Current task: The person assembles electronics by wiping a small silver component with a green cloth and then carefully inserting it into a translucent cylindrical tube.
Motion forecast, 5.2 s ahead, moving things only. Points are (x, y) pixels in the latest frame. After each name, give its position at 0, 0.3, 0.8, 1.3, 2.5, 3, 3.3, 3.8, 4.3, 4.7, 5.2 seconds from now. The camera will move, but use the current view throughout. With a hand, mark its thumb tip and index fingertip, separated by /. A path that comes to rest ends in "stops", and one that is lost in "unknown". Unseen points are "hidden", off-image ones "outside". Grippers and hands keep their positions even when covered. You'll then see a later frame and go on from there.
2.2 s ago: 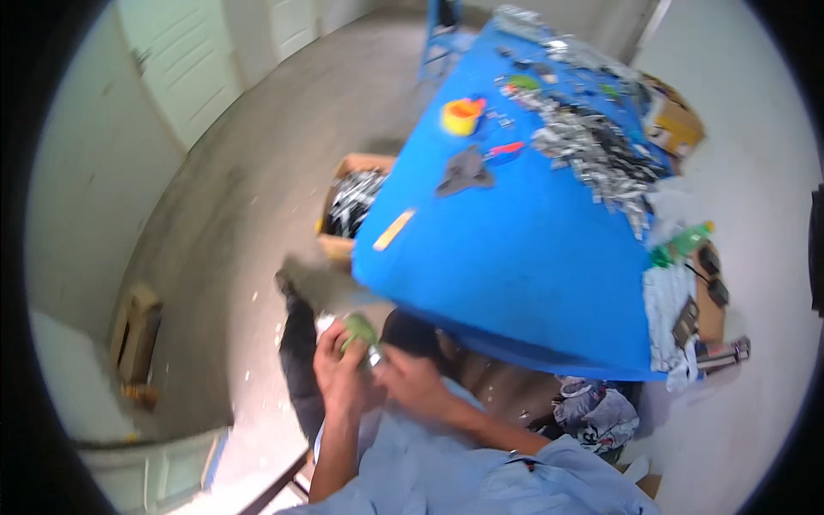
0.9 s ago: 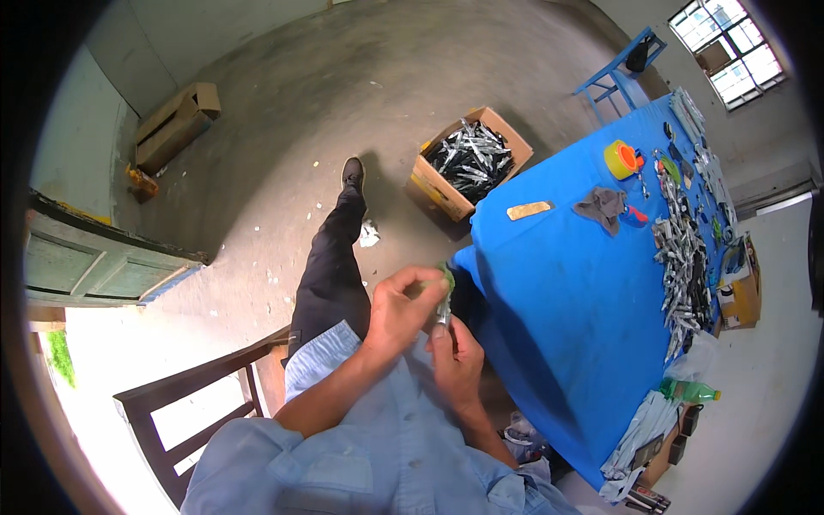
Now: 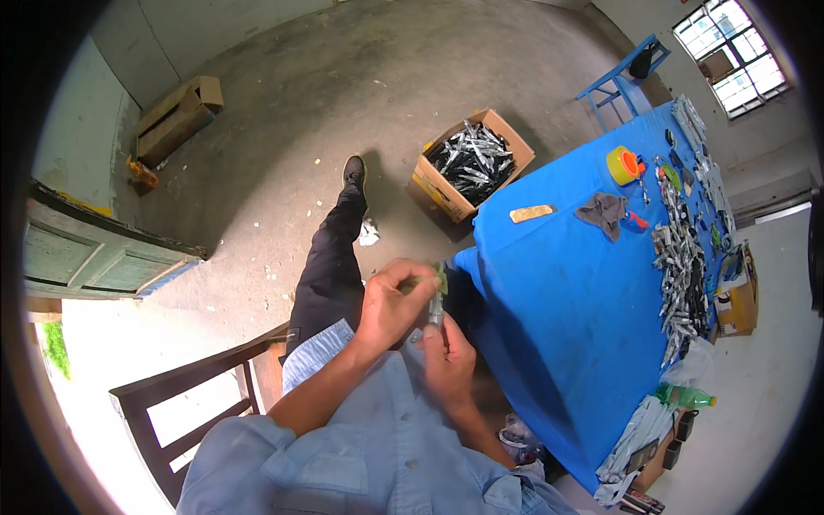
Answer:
green cloth: (439, 279) (415, 275) (444, 295) (417, 280) (449, 315) (431, 281) (440, 304) (434, 308) (401, 275) (436, 314) (408, 289)
silver cylindrical component: (436, 306) (447, 293) (446, 287) (447, 296) (442, 299) (439, 314) (449, 300) (437, 305) stops
left hand: (436, 282)/(431, 277) (419, 270)/(417, 268) (439, 298)/(437, 295) (423, 282)/(419, 278) (441, 326)/(439, 320) (427, 283)/(425, 277) (433, 308)/(430, 303) (425, 308)/(425, 302) (403, 274)/(399, 273) (433, 322)/(431, 314) (413, 288)/(409, 284)
right hand: (429, 327)/(428, 312) (443, 319)/(442, 301) (452, 312)/(438, 292) (459, 312)/(438, 298) (461, 307)/(433, 295) (456, 315)/(426, 302) (465, 308)/(437, 291) (456, 311)/(428, 294) (457, 317)/(427, 299) (461, 307)/(427, 297) (454, 312)/(425, 307)

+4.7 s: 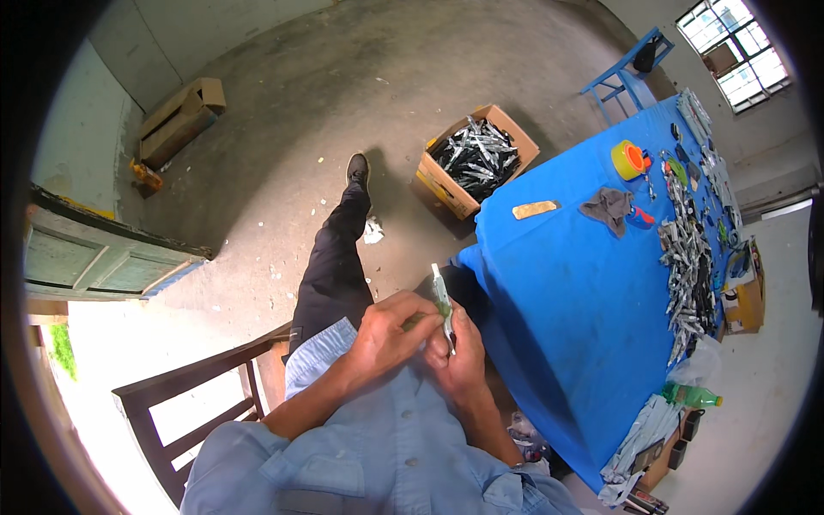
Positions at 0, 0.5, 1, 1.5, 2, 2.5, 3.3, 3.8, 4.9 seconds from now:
green cloth: (436, 313) (408, 287) (437, 307) (449, 330) (450, 327) (443, 319) (414, 312) (428, 311) (433, 319)
silver cylindrical component: (443, 305) (439, 309) (438, 306) (439, 302) (443, 301) (438, 299) (437, 305) (429, 316) (433, 310)
left hand: (433, 321)/(432, 313) (413, 287)/(409, 282) (428, 308)/(424, 301) (440, 340)/(443, 331) (439, 332)/(440, 324) (438, 330)/(437, 323) (413, 315)/(409, 310) (421, 316)/(421, 309) (426, 329)/(424, 322)
right hand: (462, 306)/(428, 295) (455, 310)/(426, 305) (449, 312)/(427, 310) (459, 307)/(434, 292) (462, 309)/(436, 293) (456, 311)/(435, 291) (448, 308)/(427, 305) (441, 316)/(420, 313) (446, 312)/(426, 293)

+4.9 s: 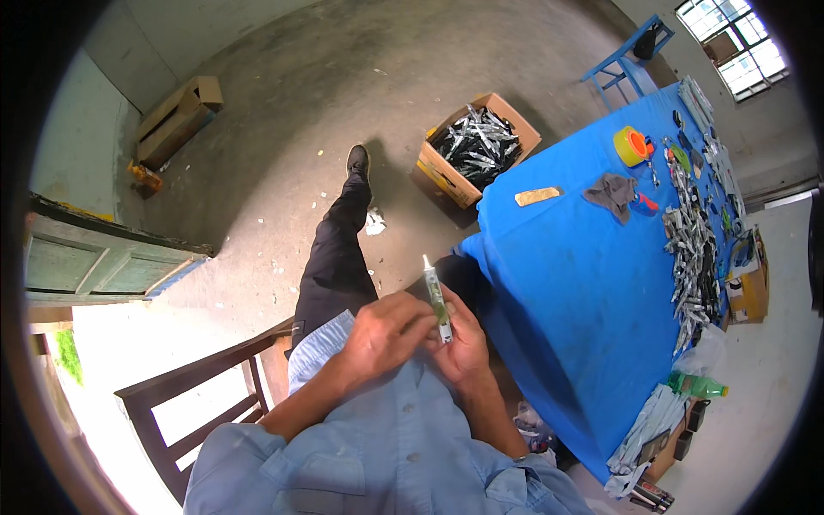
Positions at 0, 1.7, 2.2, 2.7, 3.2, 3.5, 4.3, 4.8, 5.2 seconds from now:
green cloth: (436, 309) (383, 264) (389, 266) (435, 293) (443, 296) (430, 282) (403, 306) (383, 302) (379, 294)
silver cylindrical component: (436, 300) (430, 309) (432, 312) (451, 323) (462, 324) (452, 327) (433, 321) (418, 313) (416, 308)
left hand: (429, 320)/(427, 312) (391, 265)/(388, 263) (399, 266)/(394, 265) (434, 291)/(429, 287) (457, 300)/(452, 290) (443, 274)/(441, 270) (419, 296)/(418, 289) (398, 284)/(396, 281) (386, 271)/(383, 271)
right hand: (449, 302)/(429, 284) (443, 322)/(426, 297) (443, 336)/(438, 307) (456, 349)/(451, 324) (467, 347)/(467, 321) (466, 350)/(469, 325) (437, 336)/(425, 324) (426, 331)/(423, 314) (430, 332)/(423, 320)

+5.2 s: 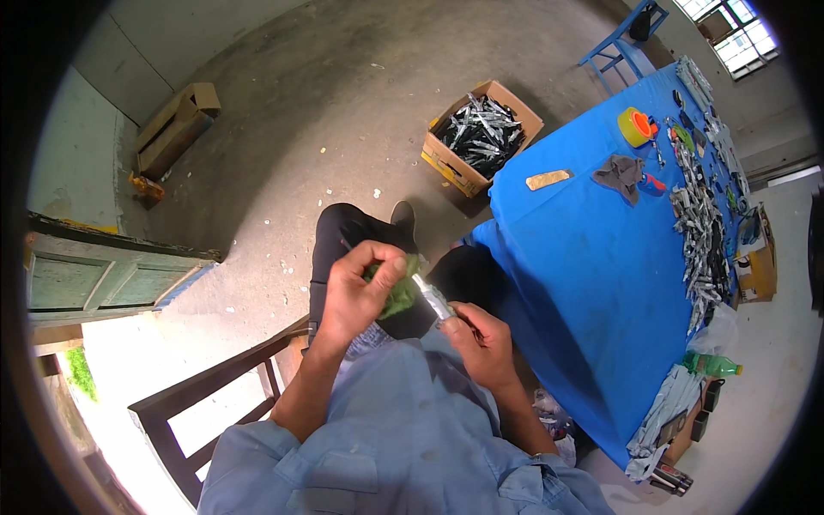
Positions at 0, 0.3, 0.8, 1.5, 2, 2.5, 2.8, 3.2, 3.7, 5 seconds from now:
green cloth: (397, 286) (410, 301) (419, 296) (443, 295) (426, 286) (436, 290) (422, 280) (407, 280) (365, 281) (447, 232)
silver cylindrical component: (434, 299) (448, 292) (445, 297) (448, 290) (456, 286) (450, 294) (454, 290) (445, 293) (484, 166) hidden
left hand: (402, 262)/(399, 262) (424, 288)/(421, 282) (431, 282)/(424, 280) (444, 290)/(438, 286) (435, 280)/(428, 278) (442, 283)/(436, 279) (434, 274)/(428, 271) (415, 267)/(409, 266) (366, 262)/(362, 264) (455, 204)/(451, 205)
right hand: (449, 322)/(442, 310) (456, 314)/(447, 306) (450, 319)/(446, 304) (453, 314)/(448, 299) (456, 313)/(451, 300) (454, 318)/(452, 300) (458, 314)/(452, 302) (451, 316)/(442, 310) (497, 186)/(467, 198) (580, 309)/(584, 306)

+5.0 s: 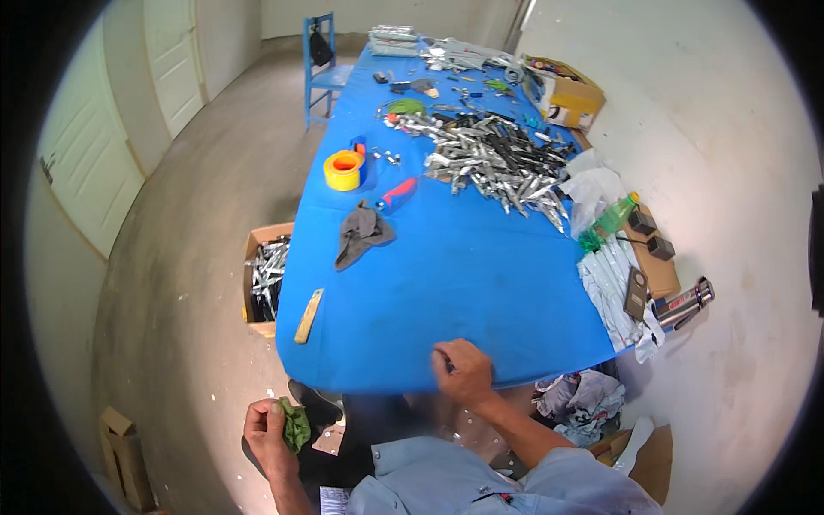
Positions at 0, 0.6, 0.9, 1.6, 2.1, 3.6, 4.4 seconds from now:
green cloth: (294, 424) (406, 313) (430, 266) (434, 270) (432, 272) (429, 270) (421, 261)
silver cylindrical component: hidden hidden hidden hidden (505, 202) (448, 236) (451, 236)
left hand: (277, 404)/(277, 406) (409, 295)/(403, 297) (443, 262)/(438, 265) (438, 258)/(433, 262) (430, 266)/(426, 267) (428, 263)/(424, 264) (419, 259)/(417, 256)
right hand: (437, 354)/(438, 349) (428, 360)/(433, 352) (429, 364)/(435, 358) (425, 364)/(429, 358) (502, 222)/(507, 216) (456, 227)/(442, 223) (461, 226)/(449, 224)

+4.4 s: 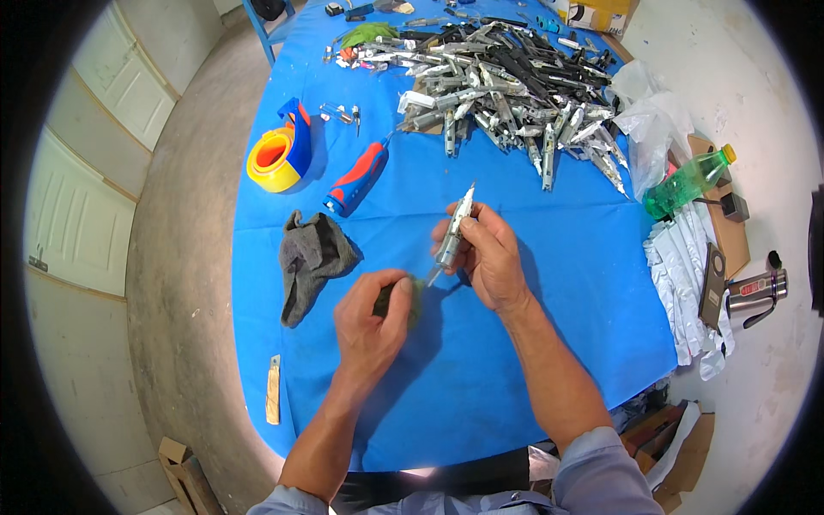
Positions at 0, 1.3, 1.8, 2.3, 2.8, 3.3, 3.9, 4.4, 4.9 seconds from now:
green cloth: (402, 301) (385, 315) stops
silver cylindrical component: (453, 233) (437, 252) (409, 263) (428, 284) (428, 265) (417, 275) stops
left hand: (404, 285)/(401, 279) (415, 289)/(395, 272) (397, 284)/(382, 260) (416, 304)/(413, 277) (383, 280)/(374, 261) (396, 281)/(393, 275) (387, 279)/(385, 283) (382, 277)/(382, 288) (383, 278)/(388, 285)
right hand: (466, 215)/(448, 209) (434, 238)/(437, 236) (433, 247)/(421, 273) (435, 286)/(420, 254) (422, 273)/(419, 250) (417, 278)/(408, 259) (412, 280)/(403, 262) stops

